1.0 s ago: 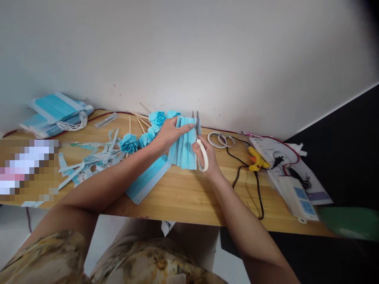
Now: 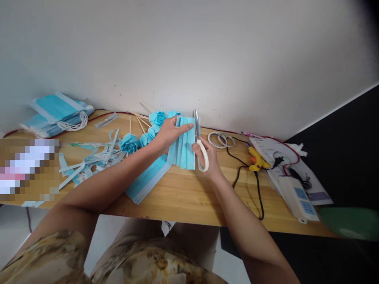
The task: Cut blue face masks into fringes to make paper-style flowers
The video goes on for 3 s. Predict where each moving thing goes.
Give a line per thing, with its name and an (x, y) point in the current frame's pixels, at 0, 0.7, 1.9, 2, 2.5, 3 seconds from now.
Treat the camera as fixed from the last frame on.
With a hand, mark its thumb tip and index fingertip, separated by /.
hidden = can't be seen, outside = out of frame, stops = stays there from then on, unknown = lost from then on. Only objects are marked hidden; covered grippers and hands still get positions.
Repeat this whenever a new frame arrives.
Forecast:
white-handled scissors: (199, 143) (200, 142) (198, 145) (199, 146) (232, 139) (234, 142)
trimmed blue mask piece: (183, 144) (184, 147) (181, 147) (183, 150) (219, 142) (220, 145)
left hand: (196, 124)/(186, 127) (196, 128)/(187, 130) (192, 127)/(184, 129) (194, 132)/(187, 133) (189, 151)/(195, 139) (194, 123)/(198, 124)
right hand: (191, 142)/(189, 145) (193, 142)/(193, 147) (189, 150)/(189, 145) (188, 154)/(190, 146) (228, 145)/(224, 136) (227, 147)/(221, 138)

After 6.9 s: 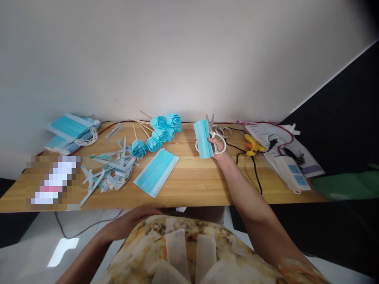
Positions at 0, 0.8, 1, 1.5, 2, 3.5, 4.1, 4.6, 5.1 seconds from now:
white-handled scissors: (213, 135) (206, 141) (208, 148) (219, 149) stops
trimmed blue mask piece: (203, 139) (178, 149) (178, 148) (185, 150) (184, 148) (181, 152) (189, 153) (183, 153) (186, 148)
left hand: (156, 218)/(164, 215) (180, 148)/(179, 149) (176, 145)/(176, 145) (184, 143)/(184, 146) (174, 136)/(166, 148) (171, 142)/(175, 142) (176, 149)/(181, 135) (177, 146)/(176, 136) (176, 144)/(175, 132)
right hand: (207, 138)/(204, 137) (196, 146)/(193, 137) (206, 153)/(204, 146) (197, 138)/(188, 149) (198, 135)/(204, 146) (188, 148)/(188, 152) (195, 140)/(202, 150) (200, 136)/(189, 144) (195, 138)/(199, 129)

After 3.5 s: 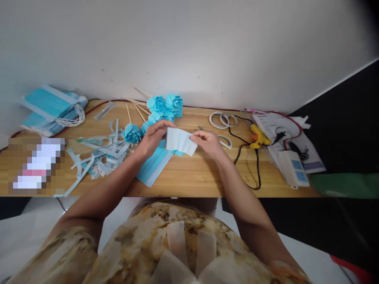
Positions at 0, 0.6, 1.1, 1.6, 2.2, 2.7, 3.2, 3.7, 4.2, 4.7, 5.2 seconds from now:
trimmed blue mask piece: (181, 141) (190, 142) (183, 141) (186, 136) (183, 129) (186, 135) (187, 137) stops
left hand: (170, 129)/(175, 129) (176, 137)/(182, 121) (177, 134)/(176, 122) (176, 131)/(175, 117) (169, 128)/(175, 122) (177, 135)/(177, 129) (176, 129)/(172, 134) (177, 131)/(171, 131) (178, 133)/(175, 133) stops
right hand: (190, 137)/(189, 140) (198, 128)/(204, 139) (204, 124)/(191, 132) (198, 126)/(202, 115) (200, 127)/(195, 120) (195, 131)/(194, 124) (200, 128)/(200, 130) (198, 128)/(198, 124) (205, 124)/(205, 132) stops

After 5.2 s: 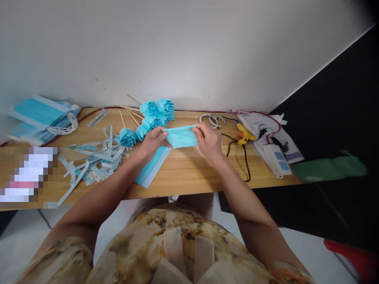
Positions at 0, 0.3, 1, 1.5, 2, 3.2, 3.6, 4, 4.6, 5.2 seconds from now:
white-handled scissors: (216, 138) (216, 138) (215, 138) (221, 125) stops
trimmed blue mask piece: (181, 136) (184, 135) (178, 132) (180, 134) (182, 133) (184, 128) (194, 132) (187, 126) (183, 131) (186, 131)
left hand: (172, 132)/(167, 134) (172, 132)/(168, 134) (168, 131)/(164, 132) (170, 133)/(166, 133) (172, 131)/(168, 133) (170, 136)/(174, 136) (177, 147)/(184, 148) (172, 141)/(179, 140) (172, 129)/(176, 116) (134, 142)/(136, 130)
right hand: (195, 126)/(194, 130) (201, 122)/(198, 127) (214, 140)/(217, 130) (207, 120)/(202, 123) (190, 122)/(193, 129) (193, 125)/(195, 115) (199, 125)/(196, 124) (195, 124)/(194, 124) (192, 125)/(190, 127) (194, 126)/(193, 120)

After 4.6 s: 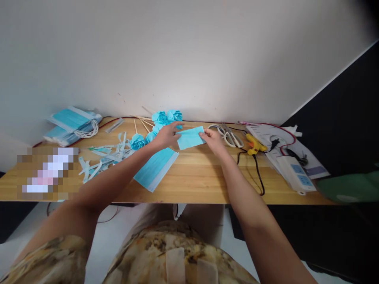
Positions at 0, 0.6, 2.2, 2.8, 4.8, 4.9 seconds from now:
blue mask flower on a stick: (138, 142) (139, 142) (193, 137) (211, 117) (164, 113) (165, 114)
left hand: (180, 136)/(184, 124) (143, 147)/(146, 136) (199, 150)/(202, 125) (185, 139)/(184, 119) (148, 114)/(149, 116) (149, 116)/(149, 118)
right hand: (199, 133)/(197, 135) (202, 135)/(201, 130) (176, 141)/(179, 130) (190, 126)/(185, 128) (184, 135)/(178, 135) (183, 135)/(178, 135)

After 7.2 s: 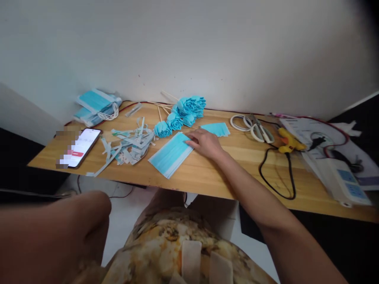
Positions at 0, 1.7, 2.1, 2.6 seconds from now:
blue face mask with white edges: (172, 155) (217, 154) (209, 159) (206, 159)
right hand: (186, 141)/(186, 137) (212, 125)/(211, 126) (203, 135)/(201, 135) (204, 134)/(202, 134)

